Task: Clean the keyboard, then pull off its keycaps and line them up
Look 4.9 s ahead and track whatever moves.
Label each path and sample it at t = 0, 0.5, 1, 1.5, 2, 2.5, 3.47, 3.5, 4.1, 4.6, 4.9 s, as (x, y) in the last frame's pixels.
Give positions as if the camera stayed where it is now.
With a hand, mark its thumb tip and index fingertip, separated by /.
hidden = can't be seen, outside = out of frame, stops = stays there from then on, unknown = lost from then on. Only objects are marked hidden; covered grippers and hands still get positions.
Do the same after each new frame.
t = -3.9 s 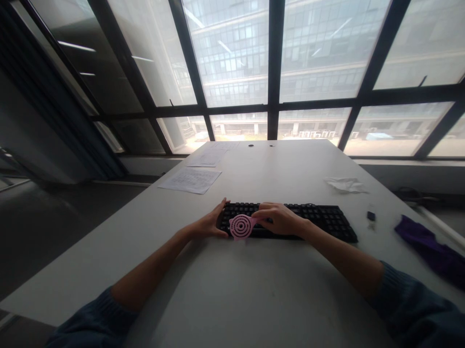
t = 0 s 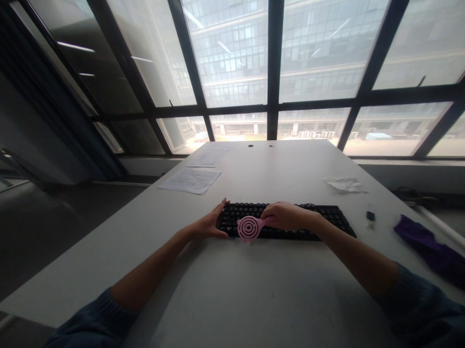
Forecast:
pink spiral brush: (250, 227) (255, 227) (251, 227) (259, 227) (255, 228) (249, 227) (261, 228) stops
right hand: (265, 224)/(262, 225) (272, 221)/(269, 224) (266, 224)/(263, 225) (275, 223)/(274, 225) (271, 222)/(270, 225) (265, 224)/(262, 226) (275, 224)/(277, 227) (276, 225)/(278, 227) (281, 225)/(286, 225) (281, 224)/(286, 225) (278, 224)/(282, 226)

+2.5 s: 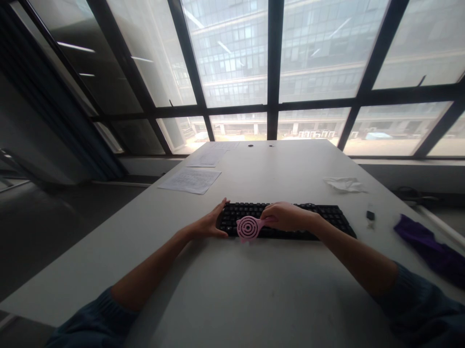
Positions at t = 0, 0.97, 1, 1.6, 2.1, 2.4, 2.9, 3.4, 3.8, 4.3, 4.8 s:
pink spiral brush: (249, 227) (261, 228) (262, 228) (266, 227) (266, 227) (263, 227) (258, 228) (251, 227) (251, 226) (259, 227) (267, 228)
right hand: (265, 224)/(262, 226) (275, 224)/(277, 227) (276, 224)/(278, 227) (281, 225)/(285, 225) (281, 224)/(285, 225) (277, 224)/(282, 226) (273, 224)/(276, 227) (265, 223)/(263, 226) (265, 224)/(253, 223) (272, 225)/(269, 227) (280, 226)/(282, 227)

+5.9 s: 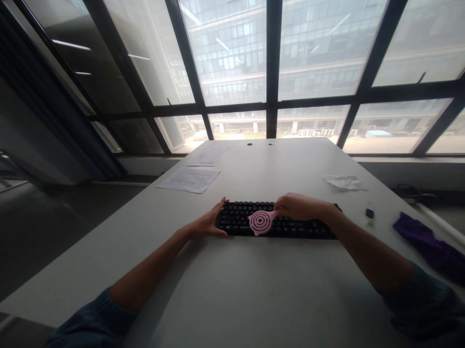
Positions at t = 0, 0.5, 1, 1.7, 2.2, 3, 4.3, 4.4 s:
pink spiral brush: (262, 221) (254, 219) (255, 216) (254, 216) (250, 218) (252, 217) (257, 214) (258, 212)
right hand: (274, 214)/(280, 218) (267, 217)/(272, 220) (269, 214)/(271, 216) (266, 215)/(271, 218) (263, 216)/(268, 221) (266, 216)/(270, 219) (269, 212)/(272, 214) (270, 211)/(275, 213)

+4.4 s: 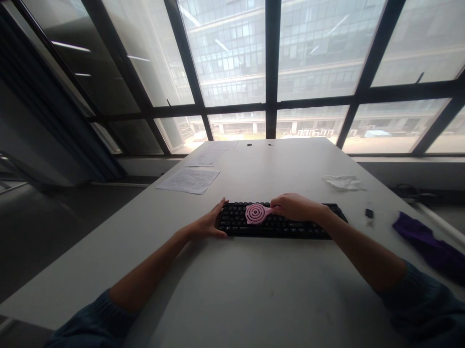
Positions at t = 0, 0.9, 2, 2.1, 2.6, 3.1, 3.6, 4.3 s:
right hand: (269, 211)/(275, 214) (271, 210)/(277, 213) (271, 210)/(277, 214) (272, 209)/(276, 213) (266, 214)/(269, 217) (269, 217)/(258, 212) (274, 221)/(264, 216) (273, 217)/(267, 212)

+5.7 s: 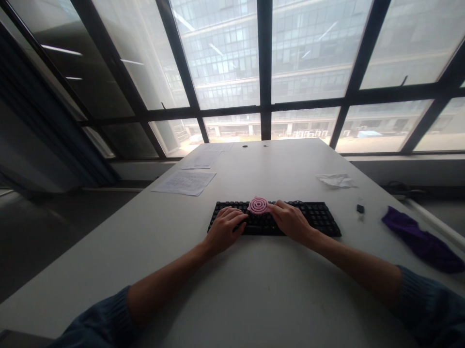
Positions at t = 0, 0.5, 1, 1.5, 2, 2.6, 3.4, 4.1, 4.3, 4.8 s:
pink spiral brush: (260, 205) (256, 210) (255, 215) (257, 211) (263, 203) (258, 209) (258, 211) (262, 212) (262, 211) (266, 207)

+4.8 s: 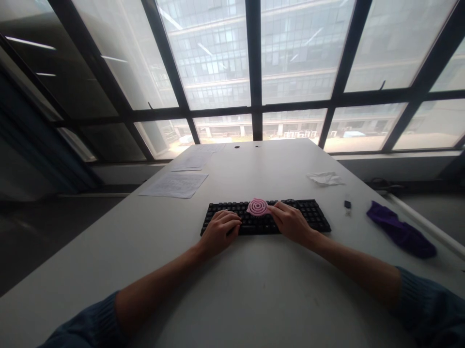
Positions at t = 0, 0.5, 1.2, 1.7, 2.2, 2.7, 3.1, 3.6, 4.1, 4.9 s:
pink spiral brush: (259, 207) (256, 211) (255, 216) (258, 209) (256, 212) (256, 215) (260, 207) (256, 214) (262, 204) (256, 215)
left hand: (238, 226)/(244, 225) (239, 228)/(248, 220) (239, 229)/(248, 222) (240, 228)/(249, 218) stops

